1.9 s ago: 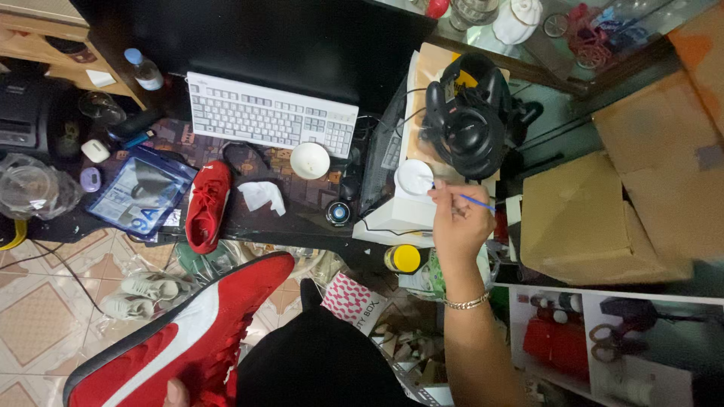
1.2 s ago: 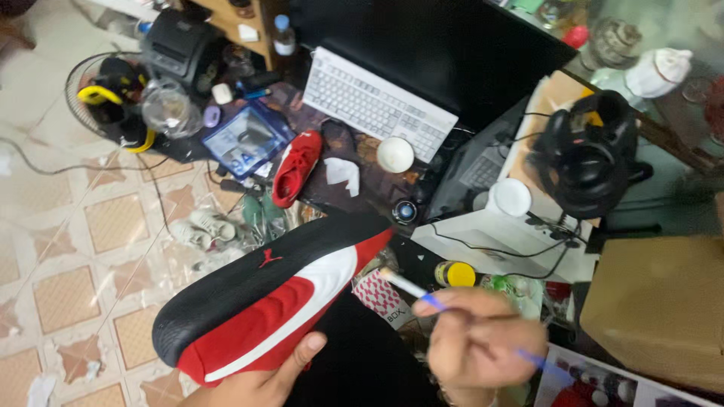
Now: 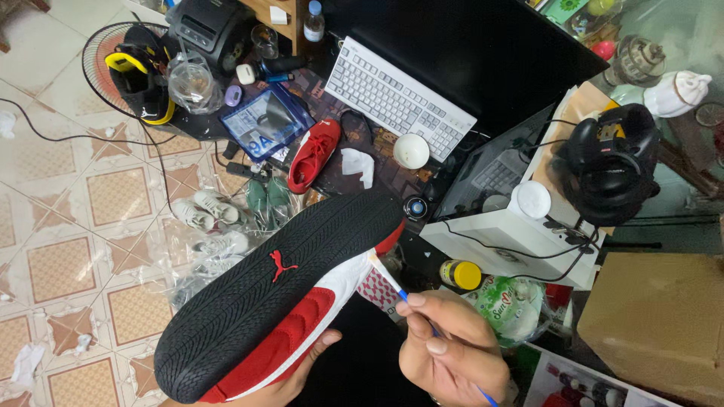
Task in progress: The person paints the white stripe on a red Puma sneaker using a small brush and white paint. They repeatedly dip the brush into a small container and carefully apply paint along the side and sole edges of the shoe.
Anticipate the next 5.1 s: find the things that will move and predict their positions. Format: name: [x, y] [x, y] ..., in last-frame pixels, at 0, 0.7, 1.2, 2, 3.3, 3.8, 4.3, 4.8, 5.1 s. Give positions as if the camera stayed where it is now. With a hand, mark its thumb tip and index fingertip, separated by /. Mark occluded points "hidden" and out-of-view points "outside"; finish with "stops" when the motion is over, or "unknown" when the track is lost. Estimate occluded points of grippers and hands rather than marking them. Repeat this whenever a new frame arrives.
red Puma sneaker with white stripe: [281, 296] [280, 301] [276, 296] [280, 294] [278, 259] [282, 251] [287, 261] [291, 250] [356, 228]
small blue-handled paintbrush: [434, 330] [437, 333] [436, 334] [436, 335] [408, 284] [414, 268] [422, 262] [424, 260] [483, 276]
left hand: [334, 342]/[321, 293] [338, 346]/[324, 304] [334, 340]/[318, 295] [337, 335]/[323, 294] [331, 294]/[331, 264] [334, 285]/[329, 246] [328, 286]/[338, 254] [333, 276]/[344, 242] [392, 260]/[405, 235]
right hand: [408, 316]/[442, 329] [413, 316]/[450, 330] [406, 321]/[444, 335] [402, 310]/[435, 320] [379, 267]/[406, 274] [382, 253]/[406, 259] [395, 250]/[421, 253] [400, 243]/[425, 246] [463, 254]/[485, 263]

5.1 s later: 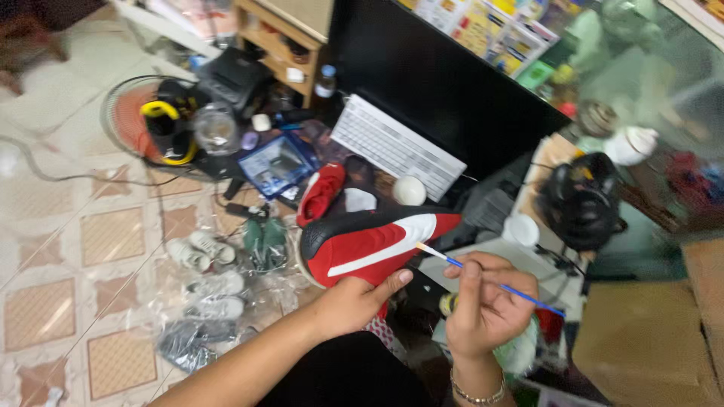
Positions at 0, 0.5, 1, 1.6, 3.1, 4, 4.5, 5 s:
red Puma sneaker with white stripe: [374, 246] [392, 252] [396, 255] [377, 255] [368, 251] [368, 250] [364, 254] [360, 256]
small blue-handled paintbrush: [489, 279] [501, 296] [507, 293] [485, 289] [551, 247] [481, 306] [467, 302] [469, 301]
left hand: [409, 273]/[416, 254] [429, 287]/[438, 265] [426, 289]/[435, 266] [408, 286]/[417, 263] [396, 281]/[402, 273] [404, 286]/[408, 267] [403, 290]/[405, 277] [402, 292]/[400, 282]
right hand: [471, 262]/[490, 268] [481, 279]/[502, 286] [482, 278]/[500, 284] [456, 271]/[476, 277] [542, 242]/[549, 243] [461, 292]/[481, 301] [445, 284]/[466, 293] [442, 284]/[462, 294]

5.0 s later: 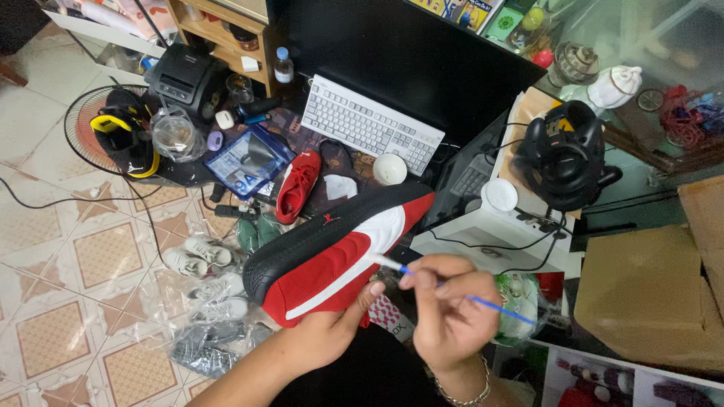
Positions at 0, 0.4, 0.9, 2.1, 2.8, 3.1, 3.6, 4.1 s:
red Puma sneaker with white stripe: [334, 256] [333, 257] [333, 258] [328, 262] [330, 263] [330, 262] [329, 260] [315, 262]
small blue-handled paintbrush: [452, 291] [457, 285] [451, 305] [472, 279] [474, 291] [474, 293] [464, 304] [517, 262]
left hand: [382, 289]/[381, 277] [382, 288]/[382, 265] [383, 292]/[384, 275] [380, 296]/[377, 266] [381, 298]/[379, 271] [383, 298]/[381, 268] [382, 294]/[382, 273] [361, 293]/[361, 271]
right hand: [423, 276]/[444, 284] [429, 273]/[450, 281] [422, 280]/[446, 291] [444, 256]/[468, 270] [438, 258]/[465, 274] [437, 260]/[463, 277] [425, 277]/[455, 289] [493, 243]/[509, 252]

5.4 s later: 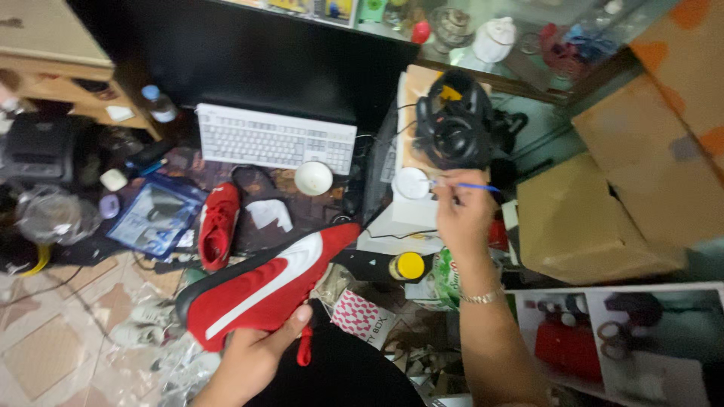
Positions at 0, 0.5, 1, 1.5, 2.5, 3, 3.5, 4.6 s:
red Puma sneaker with white stripe: [264, 286] [259, 299] [248, 307] [242, 288] [233, 277] [237, 271] [234, 279] [239, 277]
small blue-handled paintbrush: [460, 184] [381, 322] [372, 315] [350, 303] [347, 279] [354, 276] [365, 260] [369, 259]
left hand: [306, 314]/[310, 298] [320, 320]/[317, 304] [309, 329]/[306, 313] [302, 310]/[303, 302] [299, 292]/[297, 270] [301, 287]/[303, 269] [302, 294]/[295, 259] [305, 295]/[299, 262]
right hand: [440, 178]/[450, 179] [355, 312]/[380, 318] [345, 306]/[363, 312] [326, 294]/[344, 298] [322, 272]/[341, 277] [328, 268]/[348, 272] [338, 255]/[355, 262] [343, 255]/[362, 260]

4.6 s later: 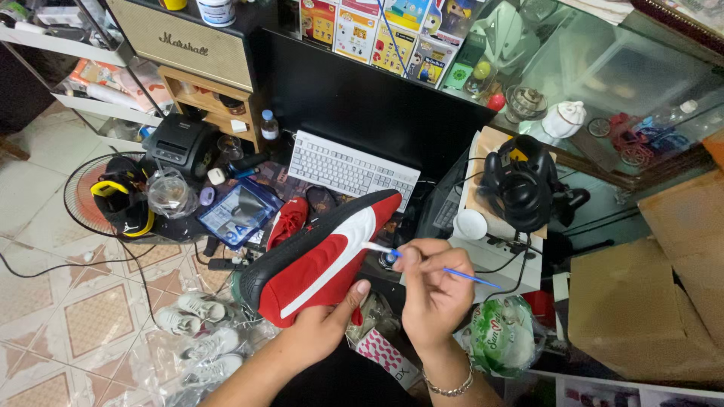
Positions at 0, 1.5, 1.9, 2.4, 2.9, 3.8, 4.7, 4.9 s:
red Puma sneaker with white stripe: [317, 260] [295, 268] [300, 269] [316, 277] [323, 276] [320, 279] stops
small blue-handled paintbrush: [431, 266] [494, 240] [494, 240] [511, 266] [412, 328] [416, 321] [405, 342] [419, 323]
left hand: [367, 288]/[364, 261] [333, 297]/[334, 281] [337, 299]/[338, 282] [355, 304]/[354, 304] [370, 306]/[370, 305] [364, 308]/[366, 302] [364, 308]/[364, 305] [362, 308]/[363, 296]
right hand: [409, 259]/[425, 265] [484, 232]/[488, 236] [482, 232]/[487, 239] [494, 255]/[505, 261] [389, 315]/[410, 324] [391, 308]/[411, 318] [380, 321]/[404, 330] [392, 308]/[410, 319]

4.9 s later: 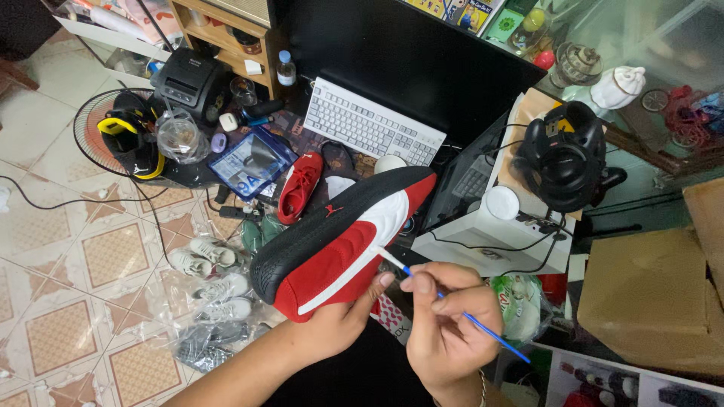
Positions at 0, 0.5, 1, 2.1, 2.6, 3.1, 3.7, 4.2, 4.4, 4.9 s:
red Puma sneaker with white stripe: [340, 245] [340, 245] [339, 247] [297, 221] [344, 212] [377, 234] [369, 253] [355, 253] stops
small blue-handled paintbrush: [451, 304] [438, 317] [463, 287] [540, 223] [536, 222] [531, 279] [451, 284] [443, 309] [446, 310] [447, 324]
left hand: [387, 281]/[388, 268] [386, 282]/[385, 262] [389, 280]/[386, 261] [300, 244]/[291, 221] [330, 227]/[332, 194] [359, 235]/[370, 206] [354, 269]/[352, 264] [346, 272]/[341, 272] stops
right hand: [421, 284]/[442, 300] [407, 292]/[433, 305] [431, 266]/[453, 282] [529, 215]/[532, 219] [524, 213]/[530, 219] [511, 262]/[526, 283] [421, 264]/[451, 273] [404, 279]/[432, 292] [414, 285]/[448, 298] [413, 291]/[446, 302]

